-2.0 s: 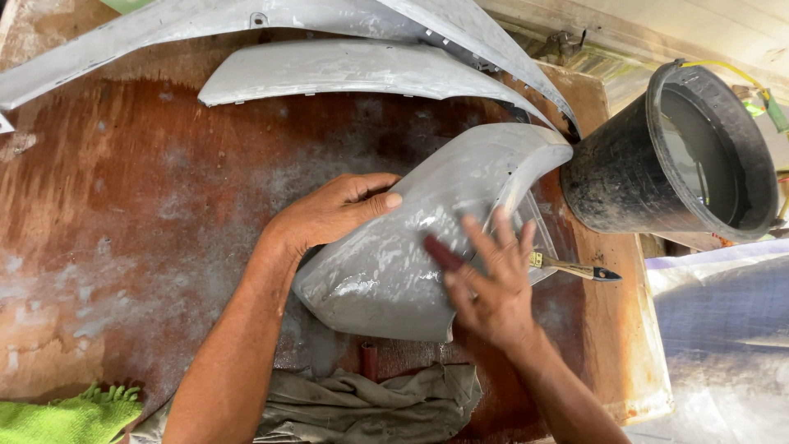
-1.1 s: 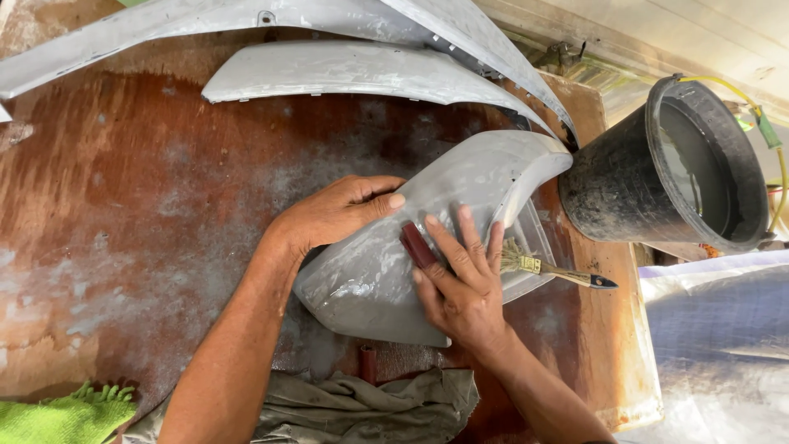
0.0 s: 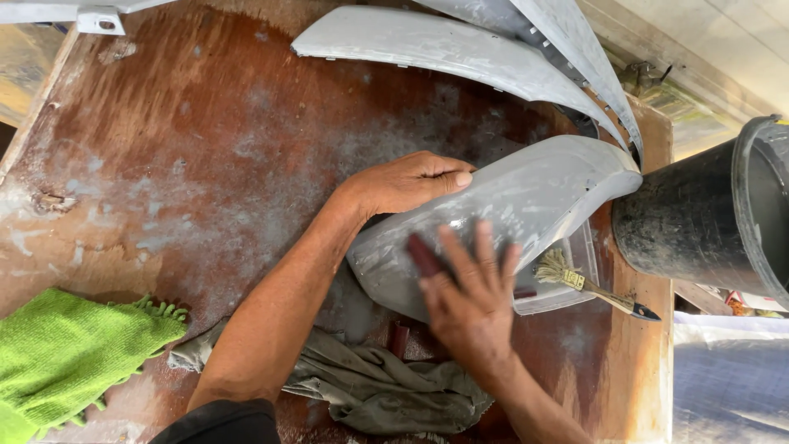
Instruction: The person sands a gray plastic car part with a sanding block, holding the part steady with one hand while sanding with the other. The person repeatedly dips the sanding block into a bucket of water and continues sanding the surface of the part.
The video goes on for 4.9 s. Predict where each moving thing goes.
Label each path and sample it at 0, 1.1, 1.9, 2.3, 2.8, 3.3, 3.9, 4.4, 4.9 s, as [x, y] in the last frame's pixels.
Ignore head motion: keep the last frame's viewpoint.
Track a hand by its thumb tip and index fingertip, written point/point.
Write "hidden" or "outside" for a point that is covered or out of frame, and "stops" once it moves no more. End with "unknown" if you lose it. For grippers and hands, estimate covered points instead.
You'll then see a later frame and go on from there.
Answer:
dark red sanding block: [424, 257] [400, 303] [374, 279] [362, 278] [352, 274] [353, 265] [367, 287] [381, 304] [403, 317]
right hand: [427, 271]/[422, 247] [413, 324]/[404, 307] [390, 300]/[395, 299] [377, 303]/[374, 292] [362, 294]/[359, 279] [358, 282]/[352, 268] [390, 311]/[371, 291] [399, 325]/[396, 316] [424, 332]/[408, 320]

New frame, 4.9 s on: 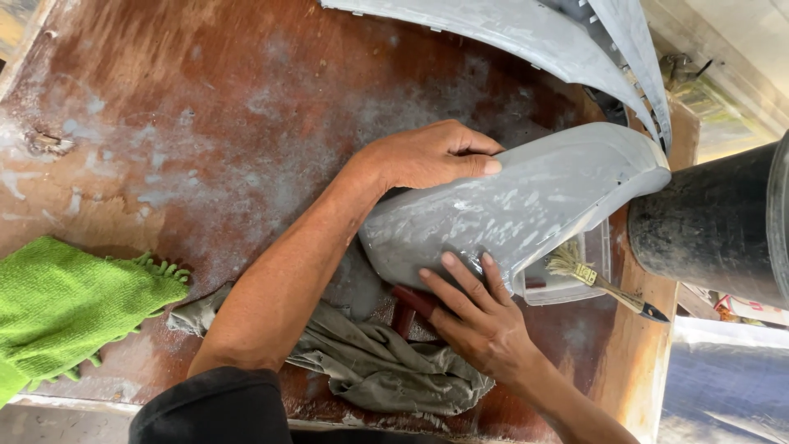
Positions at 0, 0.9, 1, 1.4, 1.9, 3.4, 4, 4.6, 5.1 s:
dark red sanding block: [414, 300] [451, 317] [444, 296] [461, 285] [440, 267] [427, 234] [383, 235] [411, 224] [385, 229]
left hand: [489, 170]/[503, 164] [493, 169]/[503, 164] [491, 168]/[501, 162] [493, 169]/[501, 163] [492, 170]/[501, 165] [499, 161]/[483, 183] [489, 166]/[497, 172] [484, 155]/[478, 179] [480, 155]/[492, 155]
right hand: [434, 316]/[420, 302] [474, 335]/[469, 336] [454, 308]/[438, 297] [461, 297]/[460, 298] [437, 281]/[436, 272] [424, 253]/[423, 233] [381, 254]/[378, 237] [409, 242]/[409, 234] [384, 252]/[386, 242]

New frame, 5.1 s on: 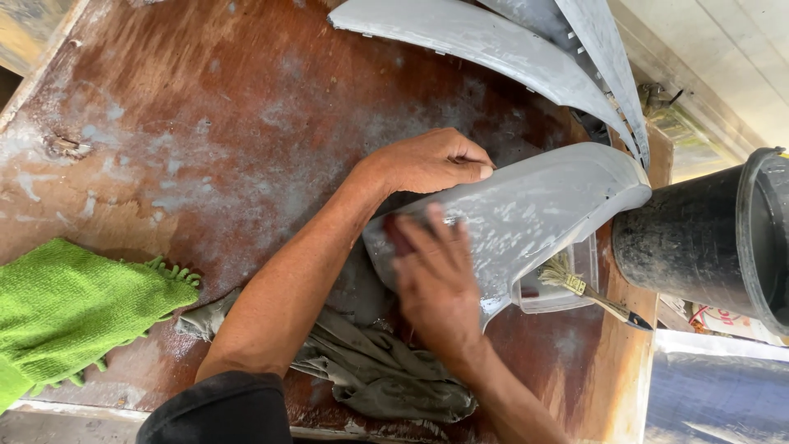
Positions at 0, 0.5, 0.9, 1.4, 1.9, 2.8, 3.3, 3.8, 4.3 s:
wide gray plastic body panel: [505, 224] [504, 225] [513, 226] [518, 231] [487, 233] [517, 214] [546, 222] [546, 224] [541, 214]
dark red sanding block: [397, 234] [380, 229] [426, 215] [436, 212] [523, 189] [526, 221] [489, 242] [495, 240] [528, 223]
left hand: [485, 166]/[495, 167] [490, 118]/[485, 169] [491, 113]/[492, 178] [491, 104]/[502, 148] [479, 102]/[494, 149] [513, 171]/[515, 168] [536, 175]/[567, 154] [534, 201]/[567, 166] [528, 192]/[554, 153]
right hand: [396, 256]/[397, 246] [384, 248]/[382, 236] [427, 238]/[423, 241] [435, 232]/[428, 237] [512, 205]/[507, 208] [519, 241]/[511, 234] [494, 264]/[488, 259] [498, 261]/[494, 261] [528, 241]/[524, 233]

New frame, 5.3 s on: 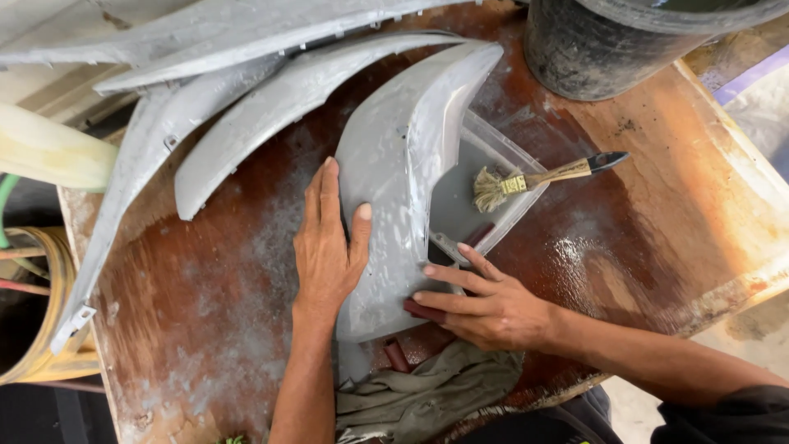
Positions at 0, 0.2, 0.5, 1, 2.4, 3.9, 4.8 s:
wide gray plastic body panel: [392, 195] [393, 192] [395, 193] [395, 197] [386, 184] [396, 212] [384, 208]
dark red sanding block: [425, 310] [440, 315] [432, 325] [484, 262] [484, 272] [431, 199] [426, 260]
left hand: [366, 206]/[334, 160] [387, 212]/[333, 160] [389, 214]/[335, 159] [383, 217]/[337, 164] [434, 253]/[396, 183] [384, 215]/[339, 174] [400, 244]/[408, 233]
right hand: [441, 315]/[425, 308] [459, 320]/[449, 314] [449, 327]/[442, 324] [488, 281]/[482, 267] [490, 292]/[479, 270] [437, 235]/[439, 213] [431, 296]/[405, 267]

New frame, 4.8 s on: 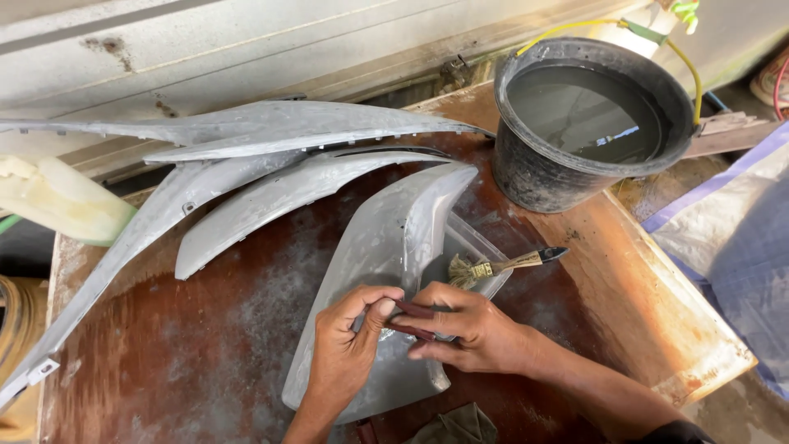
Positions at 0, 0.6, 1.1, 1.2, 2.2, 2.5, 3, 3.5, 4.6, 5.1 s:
wide gray plastic body panel: [376, 274] [376, 274] [376, 274] [376, 274] [376, 274] [376, 274] [391, 301] [390, 306] [390, 293] [382, 292]
dark red sanding block: [413, 319] [415, 328] [463, 267] [463, 270] hidden hidden [416, 199] [423, 177] [466, 168] [473, 168]
left hand: [393, 304]/[399, 296] [396, 308]/[411, 312] [484, 336]/[475, 314] [476, 325]/[462, 309] [460, 294]/[455, 289] [468, 302]/[467, 298] [354, 259]/[345, 257] [354, 256]/[346, 256] [353, 260]/[344, 258] [342, 259]/[337, 260]
right hand: [415, 355]/[396, 324] [413, 344]/[401, 325] [467, 278]/[472, 272] [467, 281]/[481, 277] [458, 266]/[467, 266] [474, 237]/[497, 251] [418, 210]/[414, 208] [425, 188]/[430, 206] [466, 180]/[464, 184] [476, 175]/[470, 178]

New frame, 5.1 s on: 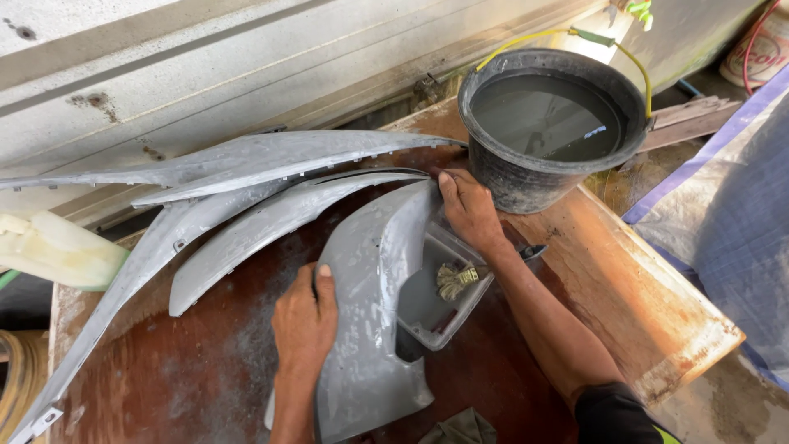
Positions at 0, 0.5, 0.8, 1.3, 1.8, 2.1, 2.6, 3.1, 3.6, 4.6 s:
wide gray plastic body panel: [367, 302] [297, 339] [301, 346] [302, 342] [311, 346] [314, 339] [315, 337] [312, 344] [317, 335] [309, 350]
dark red sanding block: [441, 175] [422, 243] [427, 254] [425, 247] [433, 250] [440, 248] [447, 249] [427, 259] [451, 251] [400, 248]
left hand: [323, 272]/[320, 274] [242, 303]/[258, 330] [241, 308]/[249, 353] [284, 309]/[266, 275] [378, 321]/[325, 257] [377, 312]/[328, 262] [364, 298]/[327, 263] [356, 286]/[328, 261] [352, 285]/[328, 262] [344, 283]/[325, 260]
right hand: [445, 181]/[441, 185] [425, 243]/[435, 279] [430, 267]/[437, 290] [426, 259]/[418, 268] [427, 267]/[423, 249] [435, 264]/[431, 251] [442, 263]/[436, 247] [421, 279]/[419, 249] [444, 268]/[440, 250] [396, 258]/[393, 258]

